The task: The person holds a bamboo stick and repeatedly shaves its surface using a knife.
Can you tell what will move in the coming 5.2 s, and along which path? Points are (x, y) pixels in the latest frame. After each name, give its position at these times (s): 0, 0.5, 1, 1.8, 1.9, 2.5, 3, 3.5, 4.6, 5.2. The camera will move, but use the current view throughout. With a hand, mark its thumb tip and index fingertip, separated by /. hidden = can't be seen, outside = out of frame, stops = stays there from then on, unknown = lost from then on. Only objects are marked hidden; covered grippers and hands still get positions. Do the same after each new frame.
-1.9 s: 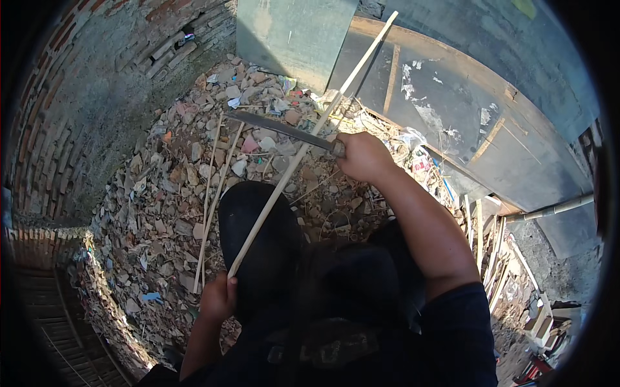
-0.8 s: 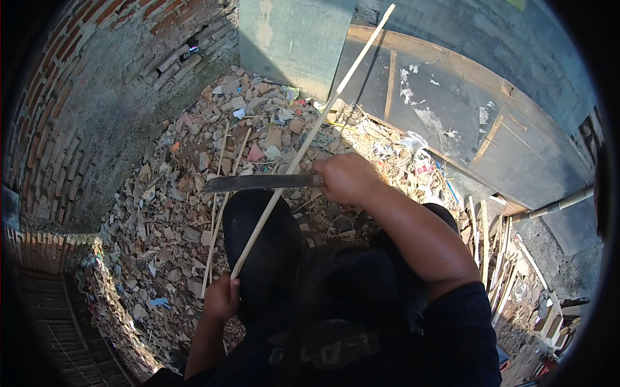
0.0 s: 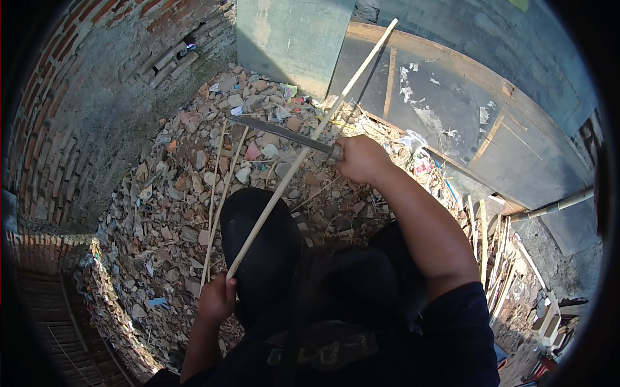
long bamboo stick: (302, 155) (300, 155) (298, 155) (303, 149) (299, 152) (297, 149) (303, 151) (305, 147) (316, 155) (320, 144)
long steel knife: (288, 134) (284, 139) (279, 144) (276, 155) (266, 179) (285, 135) (316, 104) (322, 93) (324, 113) (373, 71)
left hand: (233, 278)/(228, 283) (233, 279)/(226, 285) (231, 280)/(223, 285) (234, 281)/(225, 283) (232, 283)/(223, 285) (234, 281)/(225, 283) (232, 275)/(223, 278) (232, 277)/(224, 277) (233, 296)/(228, 298) (233, 297)/(227, 299)
right hand: (342, 164)/(344, 151) (338, 167)/(341, 154) (337, 167)/(339, 155) (340, 173)/(337, 159) (330, 186)/(328, 171) (343, 160)/(343, 149) (363, 142)/(364, 132) (366, 140)/(365, 128) (379, 142)/(376, 130) (395, 126)/(399, 112)

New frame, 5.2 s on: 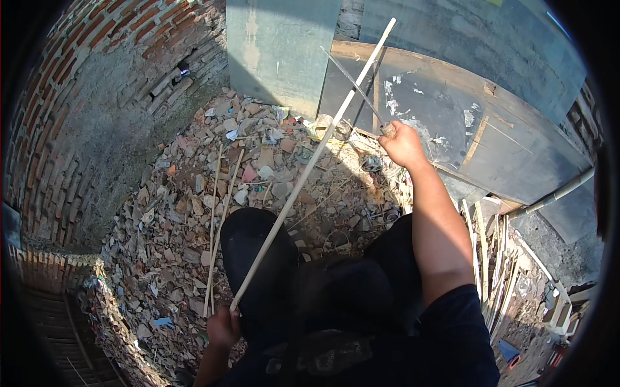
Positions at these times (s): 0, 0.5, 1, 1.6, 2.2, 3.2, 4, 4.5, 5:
long bamboo stick: (312, 163) (302, 165) (311, 169) (307, 175) (306, 171) (307, 173) (314, 171) (312, 169) (309, 165)
long steel knife: (357, 89) (303, 124) (293, 118) (277, 160) (271, 189) (302, 142) (284, 167) (288, 170) (284, 166)
left hand: (236, 311)/(230, 314) (235, 310)/(237, 315) (240, 316)/(237, 316) (249, 294)/(241, 295) (241, 290)/(240, 293) (245, 288)/(239, 291) stops
right hand: (381, 139)/(385, 126) (342, 166)/(346, 147) (330, 164)/(331, 143) (331, 182)/(326, 162) (332, 195)/(332, 181) (346, 173)/(347, 164) (341, 188)/(340, 177) (342, 184)/(341, 172) (342, 181)/(339, 171)

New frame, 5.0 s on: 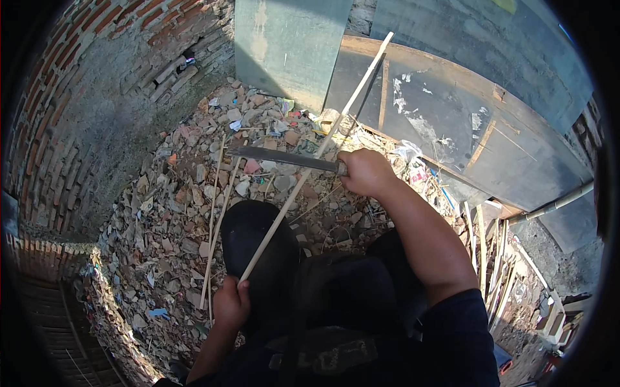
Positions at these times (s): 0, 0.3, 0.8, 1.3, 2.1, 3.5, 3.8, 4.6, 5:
long steel knife: (290, 159) (303, 147) (311, 141) (304, 141) (294, 166) (325, 122) (279, 180) (270, 191) (277, 177)
left hand: (245, 281)/(238, 284) (246, 281)/(240, 284) (245, 280)/(238, 282) (244, 281)/(236, 282) (235, 279)/(230, 283) (225, 283)/(226, 295) stops
right hand: (348, 177)/(346, 167) (355, 166)/(356, 157) (361, 162)/(361, 152) (358, 162)/(355, 155) (354, 172)/(348, 159) (363, 161)/(362, 153) (343, 183)/(338, 170) (330, 185)/(327, 176) (344, 175)/(341, 164)

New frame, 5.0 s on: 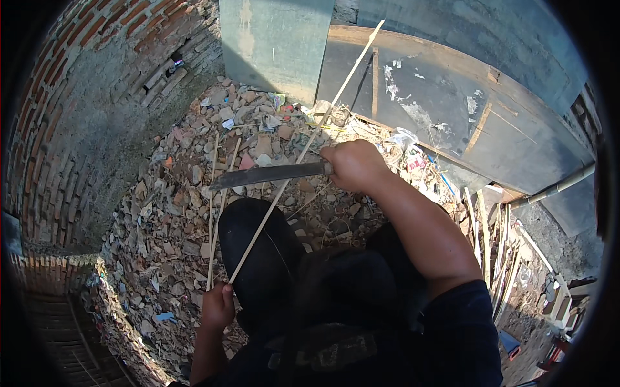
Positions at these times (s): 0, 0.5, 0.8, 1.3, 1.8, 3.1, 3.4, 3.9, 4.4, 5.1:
long bamboo stick: (304, 153) (307, 156) (311, 162) (323, 152) (311, 157) (304, 153) (305, 154) (309, 154) (292, 141) (299, 151)
long steel knife: (272, 173) (289, 155) (308, 123) (388, 67) (284, 164) (284, 159) (312, 111) (299, 139) (288, 156) (306, 130)
left hand: (229, 283)/(229, 294) (225, 286)/(225, 297) (221, 282)/(221, 294) (229, 285)/(227, 293) (229, 282)/(224, 285) (234, 285)/(232, 292) (233, 283)/(230, 291) (232, 276)/(229, 284) (231, 270)/(230, 280) (234, 265)/(230, 274)
right hand: (340, 168)/(336, 157) (352, 156)/(349, 146) (365, 148)/(363, 138) (390, 116)/(402, 112) (344, 165)/(340, 149) (345, 170)/(343, 158) (359, 154)/(356, 141) (352, 165)/(349, 155) (344, 169)/(340, 157) (352, 166)/(346, 154)

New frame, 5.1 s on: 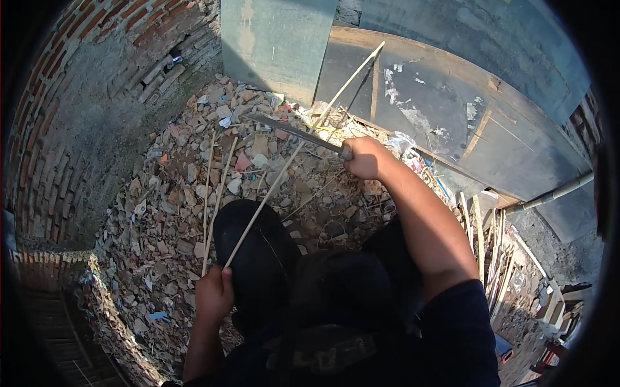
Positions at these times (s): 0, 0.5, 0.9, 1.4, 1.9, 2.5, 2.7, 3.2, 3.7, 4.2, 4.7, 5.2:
long bamboo stick: (294, 155) (293, 159) (291, 160) (296, 156) (294, 150) (295, 152) (296, 146) (295, 156) (294, 147) (298, 143) (300, 139) (297, 138)
long steel knife: (300, 134) (276, 159) (263, 181) (254, 195) (275, 153) (280, 144) (260, 172) (273, 161) (271, 152) (260, 163) (291, 125) (288, 129)
right hand: (346, 170)/(340, 158) (326, 182)/(320, 168) (319, 191)/(316, 180) (318, 189)/(312, 179) (328, 179)/(326, 169) (334, 171)/(331, 161) (319, 188)/(315, 176) (325, 177)/(321, 167) (325, 173)/(322, 162) (322, 177)/(321, 165) (340, 157)/(341, 148) (335, 162)/(336, 150)

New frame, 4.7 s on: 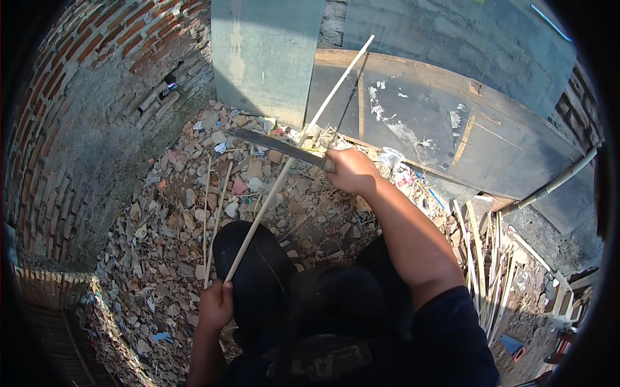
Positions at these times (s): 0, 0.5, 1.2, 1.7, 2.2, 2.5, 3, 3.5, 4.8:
long bamboo stick: (292, 160) (288, 159) (294, 164) (291, 163) (284, 164) (292, 161) (295, 163) (295, 163) (286, 176)
long steel knife: (282, 147) (279, 151) (248, 214) (255, 192) (278, 148) (251, 208) (255, 188) (296, 131) (286, 156)
right hand: (331, 175)/(331, 166) (325, 180)/(326, 168) (312, 206)/(310, 193) (313, 201)/(311, 187) (324, 181)/(324, 171) (318, 202)/(312, 188) (326, 191)/(321, 178) (346, 168)/(348, 153) (338, 178)/(338, 167)

